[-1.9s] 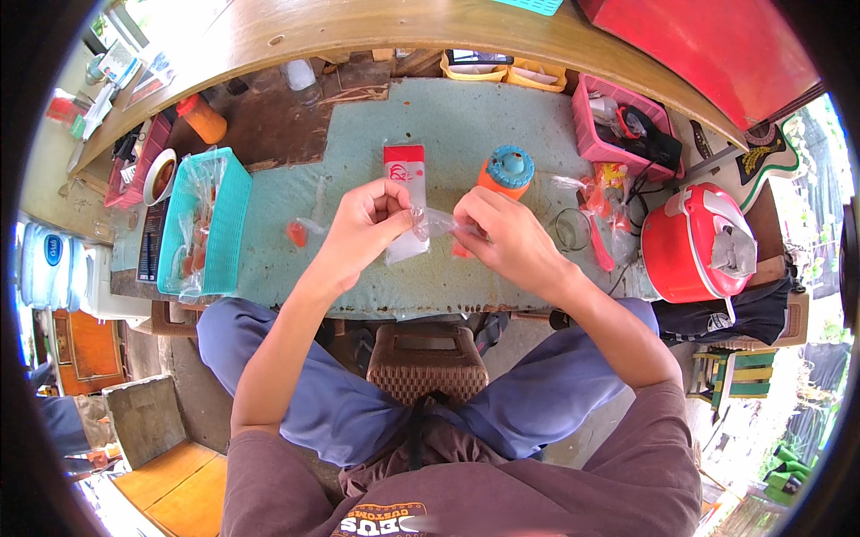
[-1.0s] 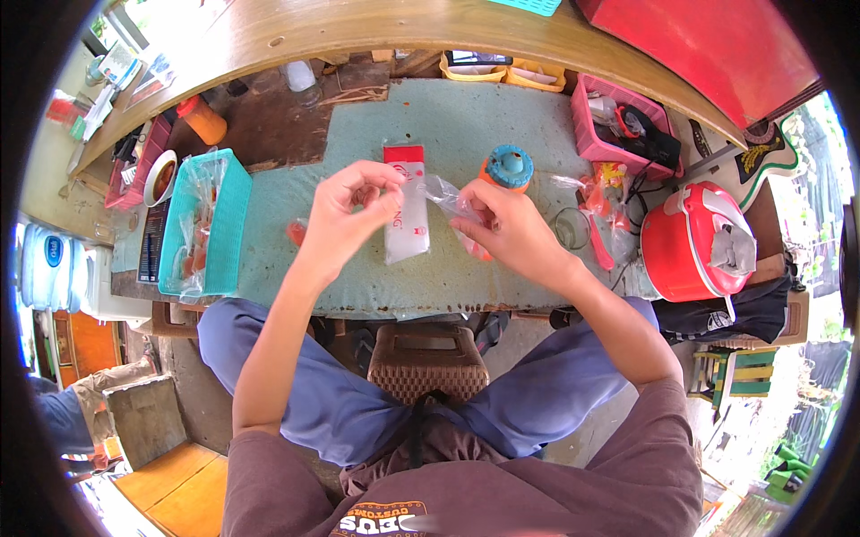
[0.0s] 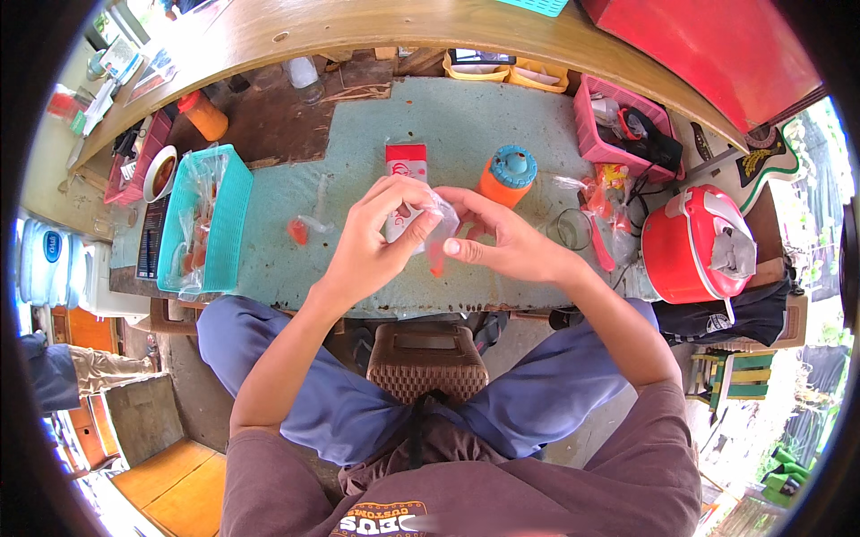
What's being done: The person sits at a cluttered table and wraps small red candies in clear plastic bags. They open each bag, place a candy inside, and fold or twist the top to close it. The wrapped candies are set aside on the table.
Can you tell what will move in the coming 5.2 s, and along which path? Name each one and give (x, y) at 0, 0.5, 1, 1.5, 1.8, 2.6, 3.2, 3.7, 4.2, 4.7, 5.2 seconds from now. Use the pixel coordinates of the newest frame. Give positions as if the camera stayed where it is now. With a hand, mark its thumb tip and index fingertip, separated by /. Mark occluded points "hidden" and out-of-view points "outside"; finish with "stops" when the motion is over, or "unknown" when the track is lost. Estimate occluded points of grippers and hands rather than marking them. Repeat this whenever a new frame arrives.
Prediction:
clear plastic bag with red filling: (439, 235) (447, 226) (450, 229) (445, 237) (449, 251) (432, 266) (452, 272) (440, 273) (416, 266) (549, 178) (574, 162)
left hand: (434, 220)/(426, 206) (432, 220)/(423, 208) (436, 210)/(444, 192) (435, 220)/(459, 204) (438, 218)/(467, 217) (414, 228)/(430, 240) (384, 224)/(374, 246) (393, 211)/(382, 236) (370, 203)/(360, 226) (461, 168)/(489, 117) (508, 208)/(547, 178)
right hand: (443, 246)/(433, 209) (456, 222)/(436, 227) (465, 201)/(435, 226) (455, 214)/(431, 237) (452, 221)/(437, 248) (439, 247)/(434, 279) (461, 273)/(462, 299) (449, 280)/(462, 291) (428, 291)/(427, 291) (558, 165)/(537, 185) (564, 164)/(543, 166)

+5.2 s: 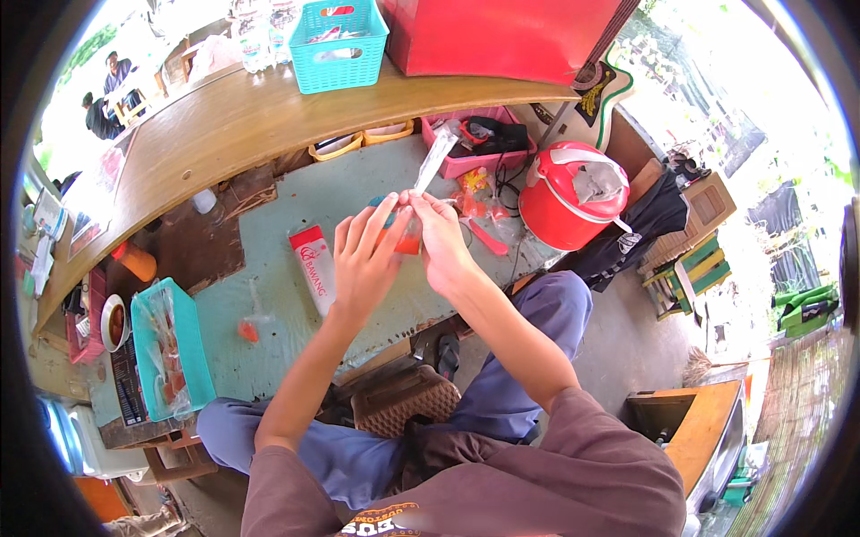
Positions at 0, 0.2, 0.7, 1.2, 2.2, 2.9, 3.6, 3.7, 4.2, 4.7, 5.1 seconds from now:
clear plastic bag with red filling: (421, 188) (417, 188) (440, 218) (457, 237) (440, 222) (345, 215) (349, 262) (352, 252) (343, 262) (351, 257) (349, 265)
left hand: (390, 244)/(404, 209) (392, 241)/(401, 207) (422, 256)/(413, 230) (426, 231)/(444, 280) (427, 244)/(415, 228) (336, 249)/(322, 233) (331, 274)/(357, 285) (336, 272)/(339, 270) (344, 282)/(351, 280) (362, 288)/(338, 266) (329, 274)/(363, 288)
right hand: (415, 193)/(400, 202) (414, 185)/(398, 194) (442, 204)/(427, 210) (471, 218)/(449, 229) (451, 202)/(433, 212) (346, 196)/(335, 213) (351, 247)/(341, 265) (349, 238)/(340, 256) (342, 246)/(330, 265) (347, 239)/(336, 257) (347, 248)/(335, 258)

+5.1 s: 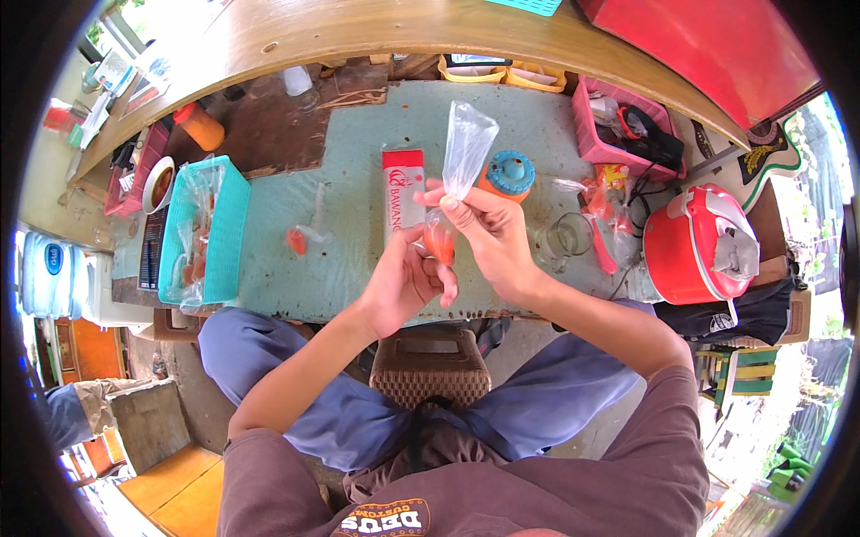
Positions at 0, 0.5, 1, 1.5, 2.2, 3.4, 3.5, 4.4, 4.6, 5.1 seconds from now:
clear plastic bag with red filling: (443, 219) (443, 211) (452, 213) (445, 216) (458, 213) (450, 223) (454, 223) (464, 198) (452, 213) (444, 222)
left hand: (414, 219)/(449, 252) (446, 246)/(432, 223) (441, 243)/(429, 215) (437, 253)/(429, 231) (458, 260)/(438, 211) (427, 235)/(447, 231) (431, 241)/(442, 226) (455, 262)/(441, 237) (451, 250)/(438, 234) (422, 231)/(451, 248)
right hand: (451, 200)/(429, 204) (453, 191)/(432, 191) (457, 184)/(434, 189) (450, 194)/(433, 201) (463, 184)/(447, 188) (452, 194)/(439, 191) (454, 194)/(441, 191) (472, 171)/(458, 174) (459, 185)/(445, 186) (456, 190)/(438, 192)

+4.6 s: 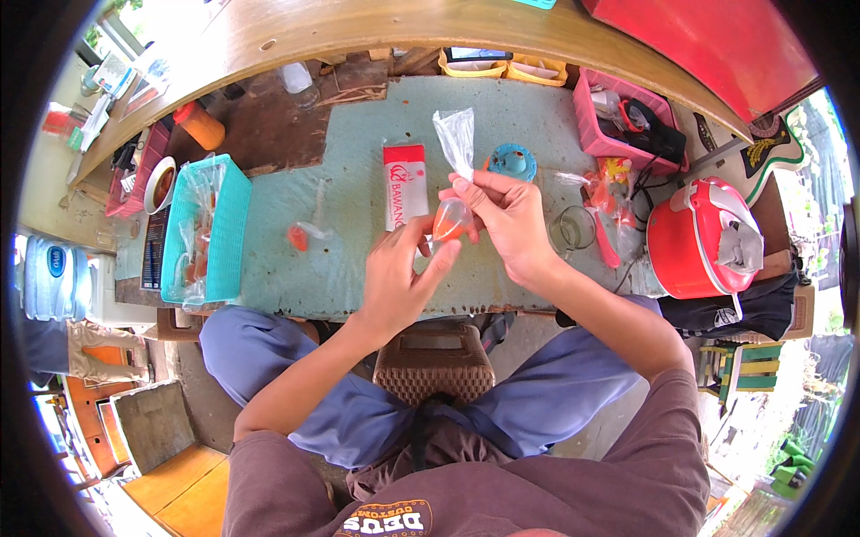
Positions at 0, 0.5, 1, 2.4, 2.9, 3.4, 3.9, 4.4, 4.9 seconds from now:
clear plastic bag with red filling: (453, 207) (445, 216) (448, 214) (446, 220) (447, 214) (435, 211) (434, 215) (440, 205) (437, 207)
left hand: (453, 244)/(439, 228) (423, 226)/(453, 243) (445, 247)/(434, 217) (427, 227)/(460, 238) (433, 243)/(430, 207) (429, 235)/(430, 211) (411, 220)/(423, 213) (431, 234)/(426, 196) (416, 217)/(418, 199)

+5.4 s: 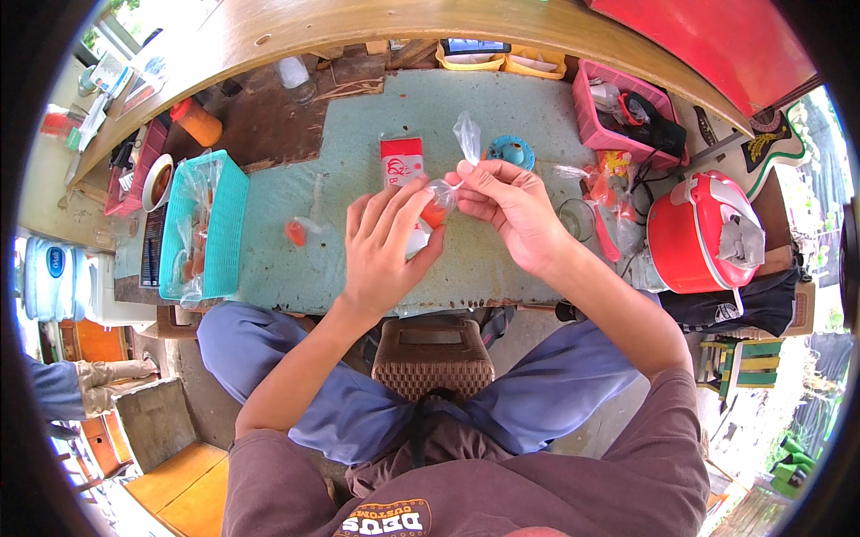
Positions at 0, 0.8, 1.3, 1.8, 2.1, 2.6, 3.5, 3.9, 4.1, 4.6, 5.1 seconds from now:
clear plastic bag with red filling: (442, 196) (439, 206) (440, 201) (467, 210) (472, 228) (463, 261) (462, 205) (448, 203) (442, 204) (432, 215) (438, 192)
left hand: (427, 229)/(428, 189) (424, 221)/(418, 190) (433, 230)/(429, 200) (452, 246)/(466, 251) (415, 228)/(440, 200) (422, 258)/(426, 245) (391, 191)/(393, 221) (381, 184)/(386, 217) (380, 185)/(390, 213) (373, 189)/(373, 214) (409, 221)/(409, 237)
right hand: (469, 165)/(461, 171) (465, 172)/(457, 174) (467, 166)/(458, 165) (462, 170)/(442, 174) (441, 202)/(436, 221) (437, 259)/(448, 276) (452, 233)/(448, 196) (442, 240)/(440, 202) (445, 232)/(442, 193) (443, 235)/(440, 213) (429, 226)/(413, 225)

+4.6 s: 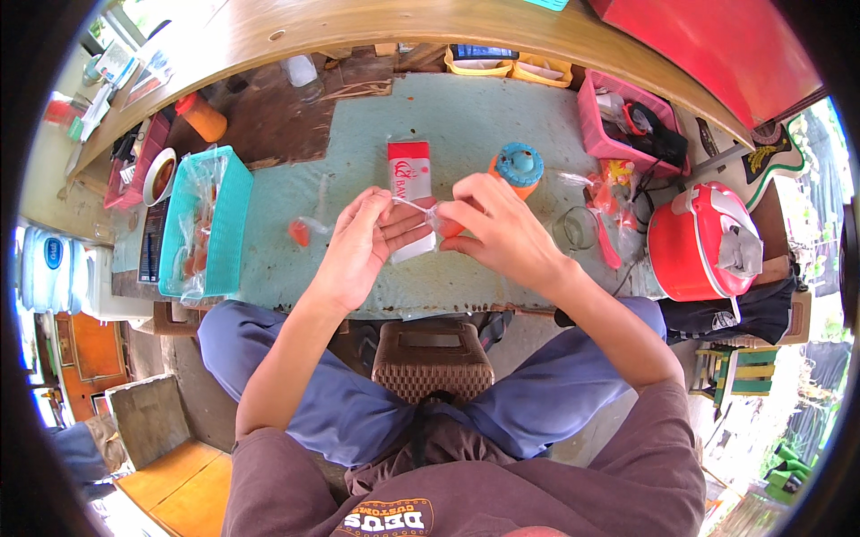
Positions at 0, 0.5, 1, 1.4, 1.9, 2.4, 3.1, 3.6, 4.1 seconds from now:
clear plastic bag with red filling: (442, 219) (448, 196) (459, 184) (452, 162) (386, 187) (391, 184) (399, 189) (360, 169) hidden
left hand: (384, 191)/(383, 216) (419, 224)/(419, 240) (451, 256)/(448, 247) (431, 220)/(441, 214) (391, 192)/(416, 198) (391, 191)/(418, 200) (401, 202)/(414, 206) (367, 176)/(373, 181) (416, 215)/(410, 212)
right hand: (452, 239)/(450, 217) (439, 230)/(422, 229) (464, 194)/(440, 211) (453, 181)/(444, 204) (400, 223)/(401, 225) (413, 238)/(409, 217) (427, 244)/(421, 220) (416, 251)/(401, 232) (442, 244)/(433, 233)

